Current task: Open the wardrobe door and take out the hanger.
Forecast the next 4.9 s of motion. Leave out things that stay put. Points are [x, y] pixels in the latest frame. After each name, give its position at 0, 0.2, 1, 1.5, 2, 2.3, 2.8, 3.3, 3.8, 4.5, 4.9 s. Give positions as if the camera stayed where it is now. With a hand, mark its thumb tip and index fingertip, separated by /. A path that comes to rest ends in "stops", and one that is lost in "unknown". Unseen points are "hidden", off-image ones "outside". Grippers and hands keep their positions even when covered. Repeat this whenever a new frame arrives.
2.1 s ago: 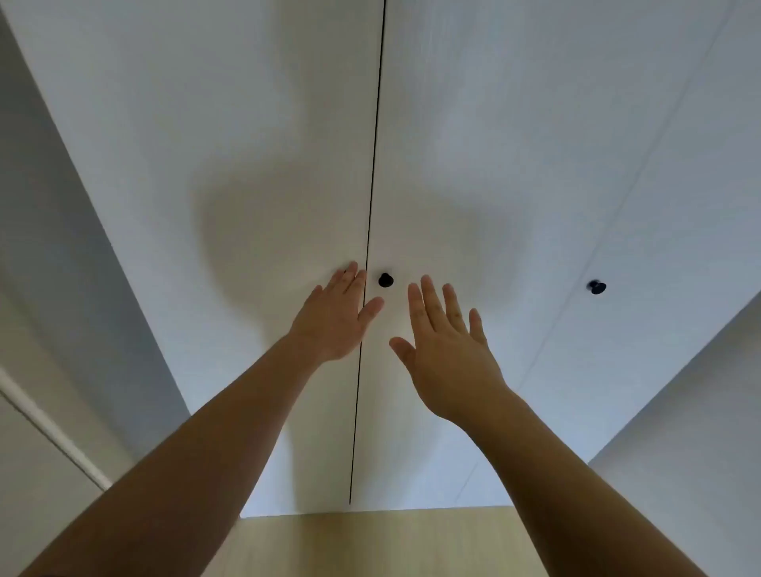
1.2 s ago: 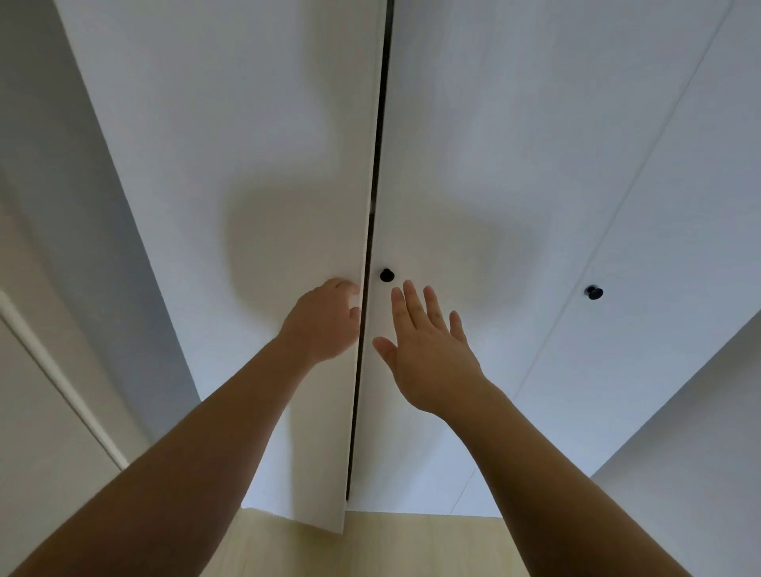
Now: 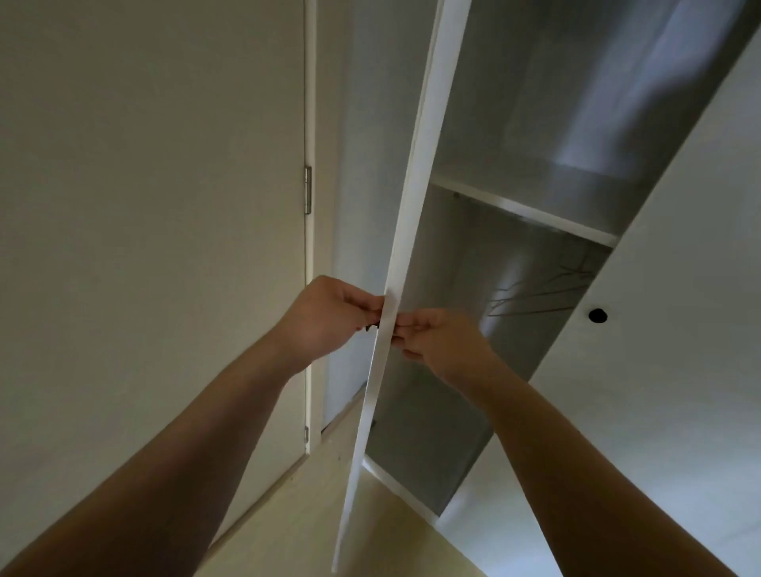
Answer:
white wardrobe door: [395, 268] [376, 245] [344, 203] [340, 218] [361, 311] stops
white wardrobe door: [654, 345] [654, 345] [654, 345] [654, 345] [654, 345] [654, 345] [714, 261] [754, 325] outside outside outside
left hand: [371, 315]/[390, 304] [332, 313]/[345, 299] [233, 295]/[258, 250] [226, 254]/[233, 223] [432, 260]/[446, 244] [531, 287]/[544, 276] [584, 294]/[601, 303] [571, 326]/[592, 335] [652, 431]/[665, 464] outside outside
right hand: [400, 330]/[383, 329] [358, 321]/[344, 325] [266, 290]/[250, 271] [269, 283]/[264, 257] [440, 277]/[432, 268] [560, 318]/[557, 299] [604, 331]/[608, 309] [617, 367]/[616, 346] [726, 514]/[720, 487] outside outside

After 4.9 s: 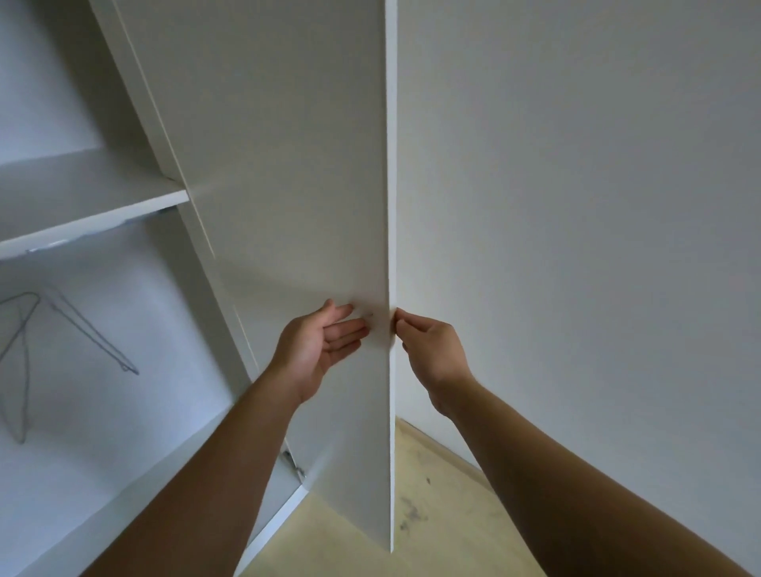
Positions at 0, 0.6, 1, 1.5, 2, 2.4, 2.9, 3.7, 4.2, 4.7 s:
white wardrobe door: [303, 238] [117, 367] stops
pale grey wire hanger: outside outside outside outside outside outside outside outside [112, 508] outside
pinkish wire hanger: outside outside outside outside outside [2, 361] [9, 349] outside outside hidden
pale grey wire hanger: [14, 369] [14, 369] [14, 369] outside outside [23, 361] [18, 348] outside outside hidden
left hand: [334, 302]/[354, 310] [189, 391]/[220, 394] outside outside outside [19, 369]/[21, 368] [24, 351]/[18, 354] outside [132, 463]/[132, 481] outside
right hand: [399, 323]/[378, 313] [257, 384]/[254, 383] [49, 468]/[47, 501] outside outside outside/[8, 420] [22, 393]/[43, 400] [19, 418]/outside [188, 521]/[184, 538] outside

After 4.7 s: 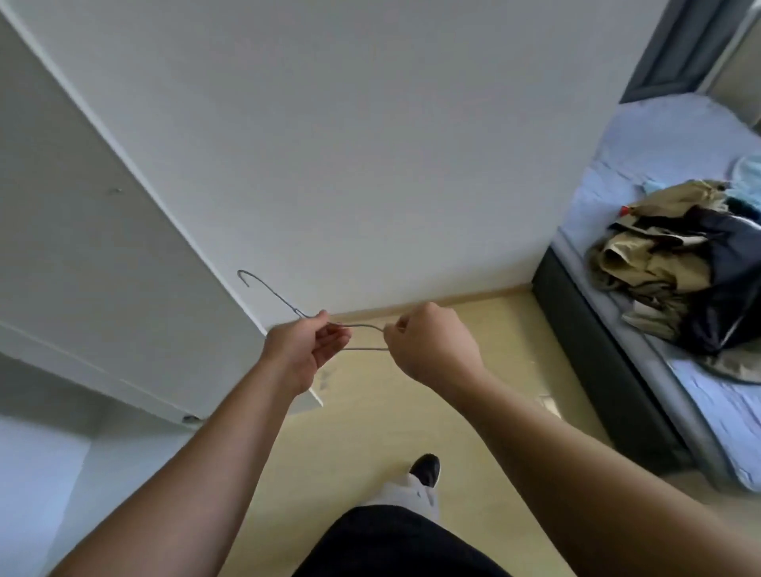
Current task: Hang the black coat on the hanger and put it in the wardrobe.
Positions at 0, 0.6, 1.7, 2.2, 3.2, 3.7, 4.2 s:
pale grey wire hanger: [323, 333] [612, 252] outside outside outside outside outside
black coat with striped sleeves: [719, 274] [719, 274] [719, 274] [719, 274] [719, 274] [719, 274] [734, 267]
left hand: [328, 314]/[335, 327] [602, 249]/[600, 251] outside outside outside outside outside
right hand: [403, 330]/[414, 351] [653, 289]/[641, 300] outside outside outside outside outside

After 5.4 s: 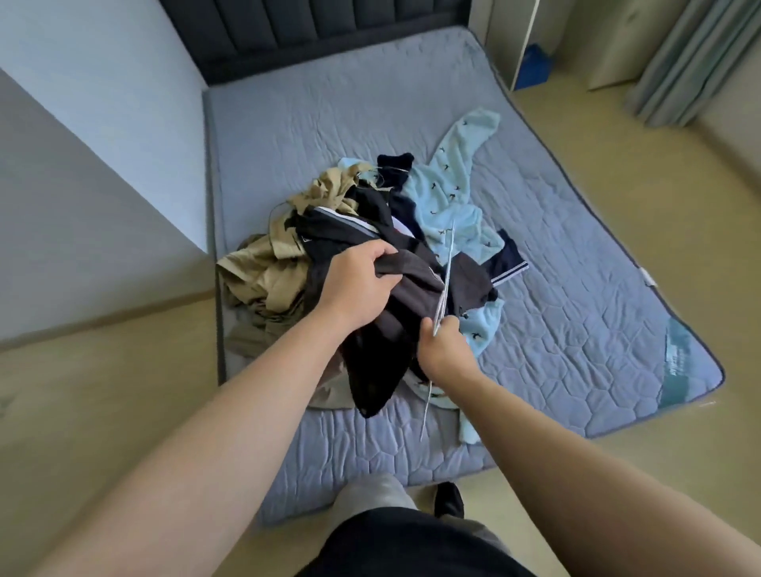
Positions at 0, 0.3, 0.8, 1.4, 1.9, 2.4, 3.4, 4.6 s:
pale grey wire hanger: [440, 315] [474, 361] [397, 412] [275, 401] [280, 398] [324, 417] [125, 328] [133, 493]
black coat with striped sleeves: [386, 297] [391, 316] [329, 346] [255, 395] [278, 420] [257, 414] [280, 462] [171, 478]
left hand: [397, 273]/[398, 262] [381, 291]/[367, 286] [213, 332]/[174, 371] [148, 437]/[121, 362] [171, 412]/[223, 377] [62, 402]/[106, 397] [108, 442]/[137, 436] outside
right hand: [428, 321]/[437, 336] [450, 352]/[471, 367] [367, 379]/[372, 359] [242, 354]/[252, 341] [247, 393]/[257, 357] [304, 407]/[300, 399] [194, 377]/[170, 359] [109, 459]/[146, 484]

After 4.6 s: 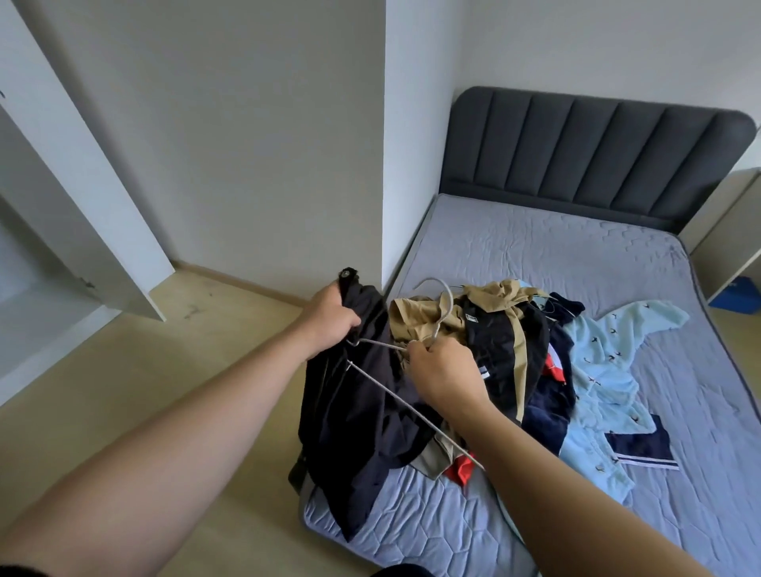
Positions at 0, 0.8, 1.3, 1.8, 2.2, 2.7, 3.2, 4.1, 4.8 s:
pale grey wire hanger: [416, 375] [415, 368] [423, 369] [380, 343] [314, 300] [130, 292] [37, 294] outside outside
black coat with striped sleeves: [357, 404] [367, 398] [379, 403] [348, 386] [299, 351] [184, 369] [101, 356] outside outside
left hand: [356, 324]/[358, 303] [377, 329]/[382, 306] [430, 324]/[392, 329] [373, 291]/[353, 305] [293, 241]/[276, 260] [101, 243]/[71, 269] [8, 260]/outside outside outside
right hand: [420, 347]/[423, 375] [407, 313]/[416, 330] [443, 332]/[412, 328] [403, 445]/[412, 435] [362, 441]/[380, 440] [309, 337]/[309, 340] [169, 226]/[182, 234] outside outside

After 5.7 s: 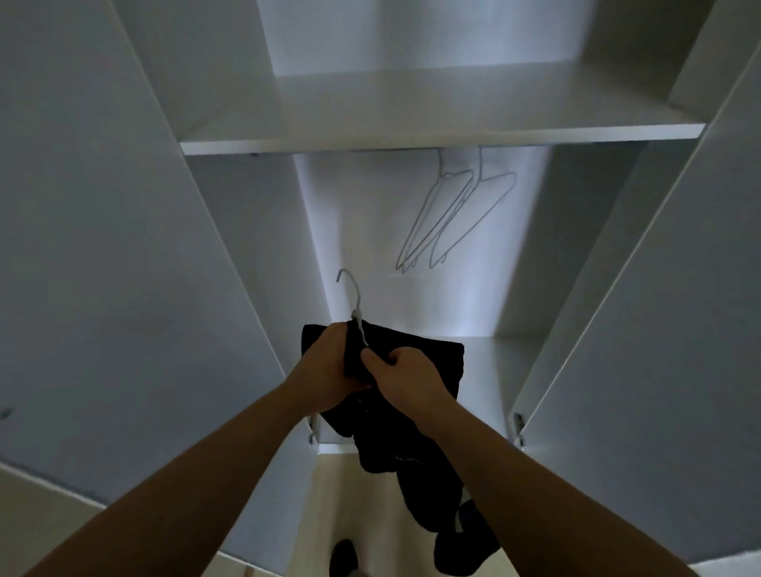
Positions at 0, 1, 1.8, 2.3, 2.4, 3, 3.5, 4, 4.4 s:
pale grey wire hanger: [363, 339] [342, 259] [383, 235] [418, 224] [424, 222] [449, 211] [448, 211] [458, 193] [460, 173]
pinkish wire hanger: [434, 217] [434, 217] [440, 211] [490, 208] [509, 210] [526, 204] stops
pale grey wire hanger: [438, 221] [438, 221] [434, 211] [486, 207] [503, 209] [517, 201] stops
white wire hanger: [473, 214] [473, 214] [463, 213] [505, 211] [524, 213] [546, 207] stops
black coat with striped sleeves: [398, 422] [348, 313] [383, 290] [421, 290] [430, 286] [458, 273] [449, 278] [443, 264] [444, 252]
left hand: [371, 368]/[369, 361] [338, 278]/[343, 264] [375, 249]/[381, 238] [412, 241]/[419, 227] [421, 240]/[428, 225] [457, 231]/[462, 209] [453, 228]/[454, 216] [463, 205]/[466, 190] [459, 186]/[461, 174]
right hand: [364, 351]/[380, 383] [354, 263]/[352, 277] [439, 243]/[433, 255] [502, 240]/[494, 249] [520, 238]/[512, 250] [547, 251]/[577, 243] [465, 248]/[473, 254] [479, 230]/[483, 230] [480, 211]/[476, 207]

